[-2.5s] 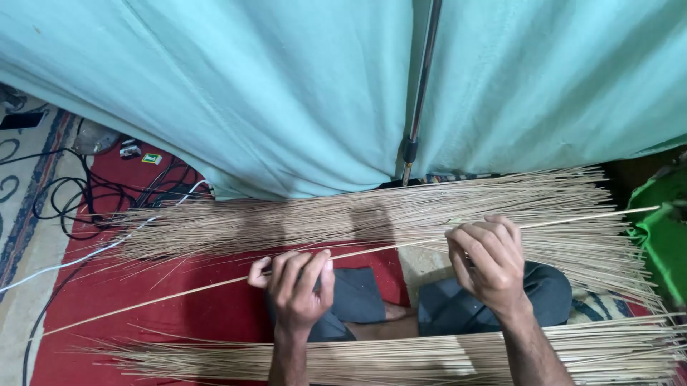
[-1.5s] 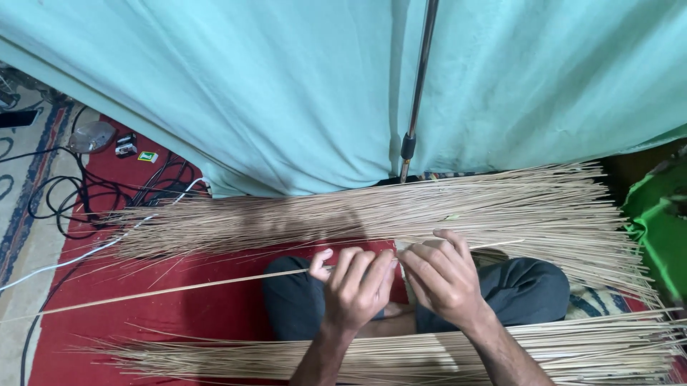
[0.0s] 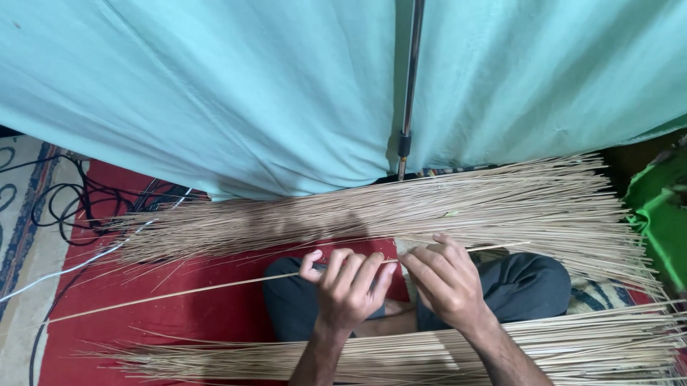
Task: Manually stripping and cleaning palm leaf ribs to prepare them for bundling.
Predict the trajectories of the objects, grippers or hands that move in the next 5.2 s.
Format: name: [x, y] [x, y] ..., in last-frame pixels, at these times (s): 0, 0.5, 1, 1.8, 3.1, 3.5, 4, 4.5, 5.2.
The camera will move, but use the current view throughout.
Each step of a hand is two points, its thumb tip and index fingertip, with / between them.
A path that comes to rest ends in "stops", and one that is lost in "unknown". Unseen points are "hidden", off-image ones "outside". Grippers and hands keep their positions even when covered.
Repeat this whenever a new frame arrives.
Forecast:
thin palm leaf rib: [290, 274] [319, 264] [362, 254] [383, 252] [437, 263] [445, 277] [441, 279] [408, 282] [422, 324]
left hand: [389, 259]/[382, 256] [370, 252]/[360, 256] [351, 254]/[343, 256] [349, 254]/[342, 260] [320, 260]/[306, 267] [330, 274]/[315, 284] [256, 275]/[240, 291] [196, 291]/[184, 307] [231, 327]/[212, 345]
right hand: [408, 270]/[404, 256] [427, 254]/[426, 244] [450, 245]/[447, 237] [438, 246]/[437, 239] [417, 264]/[418, 258] [379, 282]/[384, 271] [373, 284]/[376, 275] [473, 288]/[471, 280] [507, 333]/[503, 328]

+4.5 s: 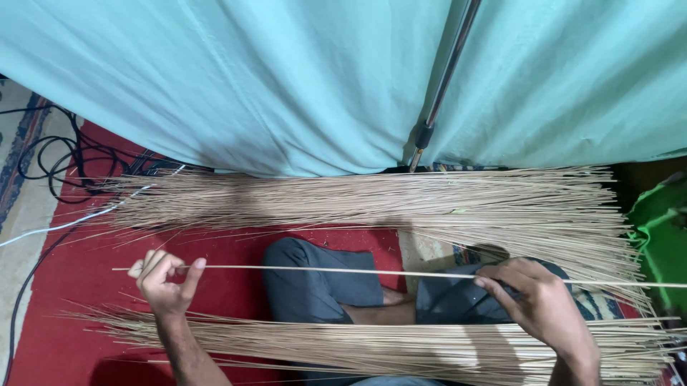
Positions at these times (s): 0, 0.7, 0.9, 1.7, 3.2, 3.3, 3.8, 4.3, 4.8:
thin palm leaf rib: [419, 274] [420, 318] [421, 317] hidden hidden hidden hidden hidden hidden
thin palm leaf rib: hidden hidden hidden hidden [397, 207] [400, 202] [389, 209] [382, 235] [375, 236]
left hand: [199, 263]/[184, 279] [225, 304]/[205, 320] [229, 301]/[212, 305] [353, 241]/[358, 235] [345, 217]/[345, 205] [333, 211]/[333, 200] [222, 205]/[228, 197] [237, 218]/[232, 204] [267, 225]/[273, 222]
right hand: [483, 286]/[482, 278] [502, 333]/[499, 328] [506, 325]/[500, 320] [410, 240]/[407, 228] [458, 211]/[446, 202] [470, 208]/[459, 198] [513, 212]/[509, 199] [438, 251]/[432, 236] [447, 255]/[444, 241]

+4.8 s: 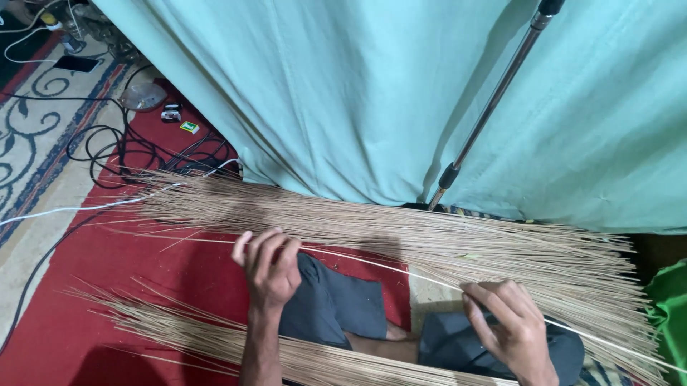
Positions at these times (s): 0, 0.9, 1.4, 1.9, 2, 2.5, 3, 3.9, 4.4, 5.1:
thin palm leaf rib: [397, 270] [387, 276] [354, 281] [330, 278] [313, 272] [283, 275] [328, 280] [393, 290] [431, 305] [466, 320]
left hand: [293, 242]/[299, 241] [336, 268]/[337, 257] [373, 278]/[387, 277] [402, 293]/[410, 289] [382, 283]/[392, 282] [397, 295]/[396, 283] [384, 287]/[385, 285] [402, 289]/[399, 286] [400, 295]/[396, 293] [368, 291]/[364, 289]
right hand: [467, 301]/[465, 286] [483, 302]/[483, 288] [462, 308]/[463, 290] [435, 316]/[431, 297] [442, 314]/[440, 296] [464, 314]/[457, 295] [487, 313]/[490, 297] [454, 314]/[454, 299] [460, 319]/[463, 309] [445, 322]/[446, 309]

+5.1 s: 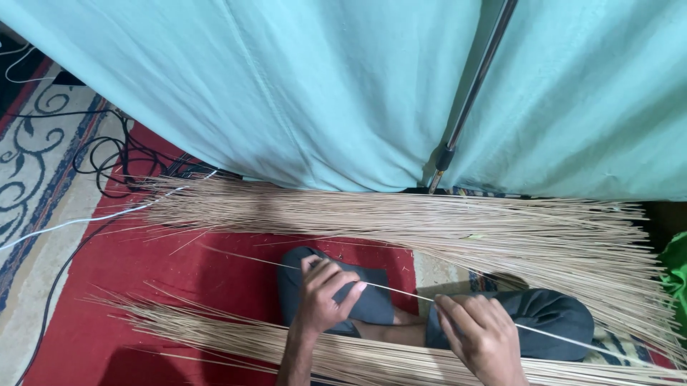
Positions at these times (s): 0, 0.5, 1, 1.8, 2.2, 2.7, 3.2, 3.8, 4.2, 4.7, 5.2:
thin palm leaf rib: [462, 308] [430, 308] [402, 326] [412, 340] hidden hidden hidden hidden hidden hidden hidden
left hand: [363, 283]/[359, 282] [273, 273]/[259, 281] [244, 303]/[229, 307] [262, 320]/[247, 308] [359, 262]/[357, 257] [375, 260]/[380, 248] stops
right hand: [440, 311]/[440, 297] [461, 323]/[461, 318] [553, 369]/[552, 364] outside/[579, 371] [468, 265]/[464, 259] [432, 268]/[426, 246] [429, 267]/[431, 250] [431, 268]/[427, 247] [430, 269]/[429, 255] [424, 273]/[426, 257] [435, 259]/[423, 248]

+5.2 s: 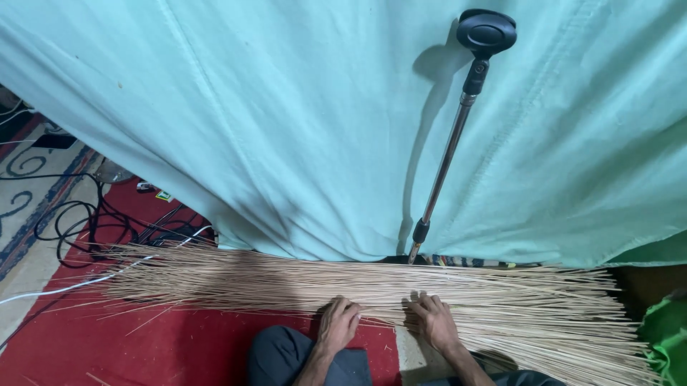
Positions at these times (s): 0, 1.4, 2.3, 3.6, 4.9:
thin palm leaf rib: hidden [393, 342] outside outside outside
left hand: [358, 314]/[360, 307] [219, 323]/[226, 313] [220, 367]/[230, 357] outside outside
right hand: [420, 314]/[407, 302] [494, 361]/[498, 350] outside outside outside

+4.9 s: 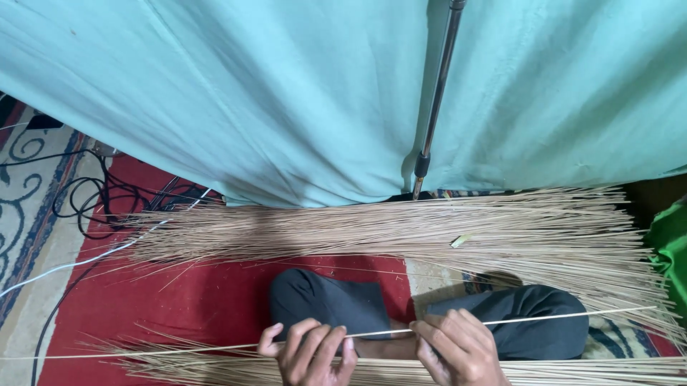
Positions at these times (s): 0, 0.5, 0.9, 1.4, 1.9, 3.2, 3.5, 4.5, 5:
thin palm leaf rib: [327, 338] [302, 341] [275, 336] [244, 340] [224, 331] [326, 315] [363, 327] [402, 319] [399, 321]
left hand: [349, 334]/[347, 331] [354, 330]/[355, 331] [391, 334]/[390, 325] [347, 327]/[348, 326] [384, 329]/[382, 328] [353, 317]/[354, 318] [398, 332]/[397, 330] [353, 318]/[355, 320] [355, 321]/[358, 321]
right hand: [419, 338]/[415, 326] [424, 334]/[421, 322] [408, 339]/[407, 327] [437, 328]/[434, 313] [412, 336]/[409, 323] [464, 331]/[462, 318] [427, 342]/[423, 329] [458, 337]/[455, 327] [456, 337]/[452, 327]

